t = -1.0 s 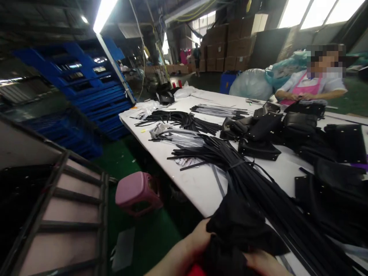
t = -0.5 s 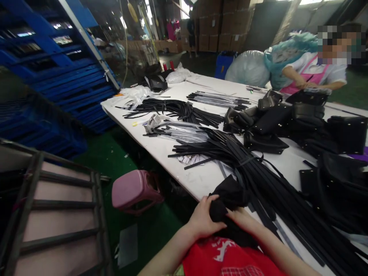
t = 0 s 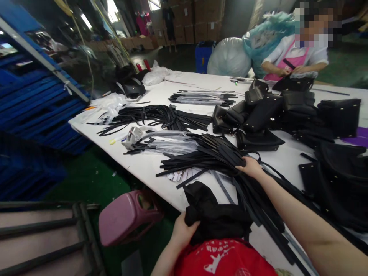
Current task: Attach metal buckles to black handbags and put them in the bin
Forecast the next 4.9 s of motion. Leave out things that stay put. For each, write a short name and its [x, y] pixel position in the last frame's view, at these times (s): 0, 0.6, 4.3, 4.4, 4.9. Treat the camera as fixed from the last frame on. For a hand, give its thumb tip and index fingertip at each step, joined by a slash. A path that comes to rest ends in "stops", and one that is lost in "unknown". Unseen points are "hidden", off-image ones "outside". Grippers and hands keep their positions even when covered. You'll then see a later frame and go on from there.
black cloth: [214, 215] [226, 195] hidden hidden hidden
left hand: [197, 221]/[194, 213] [218, 200]/[221, 186] unknown
right hand: [236, 167]/[239, 161] [235, 161]/[241, 168] unknown

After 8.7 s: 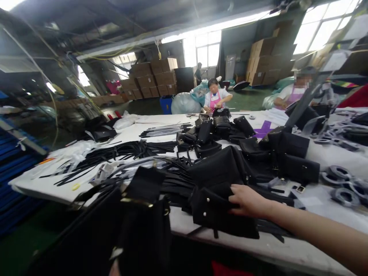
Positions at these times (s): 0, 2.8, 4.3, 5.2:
black studded handbag: [224, 213] [258, 187] [269, 203] [273, 208]
black studded handbag: [219, 170] [240, 168] stops
pair of black handbags: [121, 230] [199, 163] stops
left hand: [147, 232]/[144, 225] [230, 160]/[216, 140] [274, 212]/[273, 213] [283, 208]/[284, 210]
right hand: [232, 213]/[235, 208] [275, 169]/[276, 167] [274, 194]/[282, 207] [278, 194]/[272, 205]

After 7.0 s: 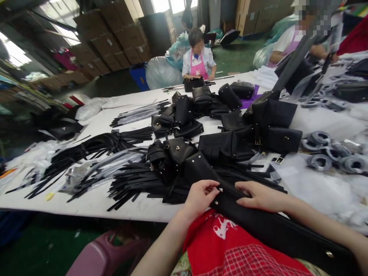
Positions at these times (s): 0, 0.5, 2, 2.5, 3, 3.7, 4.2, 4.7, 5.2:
black studded handbag: [265, 222] [264, 225] [298, 200] [290, 144] [231, 175] [239, 181] [264, 197] [266, 199] [270, 197]
left hand: [219, 192]/[220, 188] [219, 191]/[218, 193] [198, 184]/[198, 187] unknown
right hand: [238, 204]/[240, 201] [239, 203]/[240, 202] [303, 182]/[297, 184] [307, 138]/[303, 133] [237, 168]/[237, 172] [218, 173]/[234, 183] [213, 186]/[225, 203] [216, 184]/[226, 198] [219, 181]/[227, 196]

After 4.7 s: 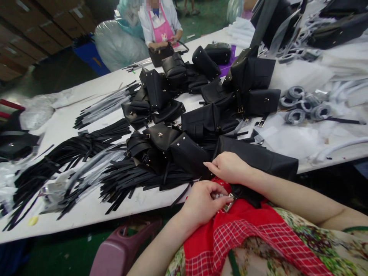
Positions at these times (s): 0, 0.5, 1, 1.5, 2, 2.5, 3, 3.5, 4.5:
black studded handbag: [253, 165] [252, 164] [251, 162] [236, 151] [204, 33] [187, 87] stops
black studded handbag: [189, 155] [189, 155] [189, 155] [189, 155] [189, 155] [185, 159] [206, 159] [219, 189] [212, 145]
left hand: [231, 199]/[229, 200] [233, 204]/[231, 208] [215, 181]/[210, 187] [183, 171]/[186, 176] [168, 171]/[178, 179] [167, 171]/[174, 184] [160, 173]/[169, 184] [187, 176]/[187, 173] [184, 159]/[185, 165]
right hand: [204, 163]/[216, 173] [206, 159]/[217, 170] [208, 153]/[218, 166] [224, 128]/[242, 141] outside [195, 159]/[198, 149] [204, 148]/[205, 148] [224, 185]/[226, 185] [216, 144]/[216, 145]

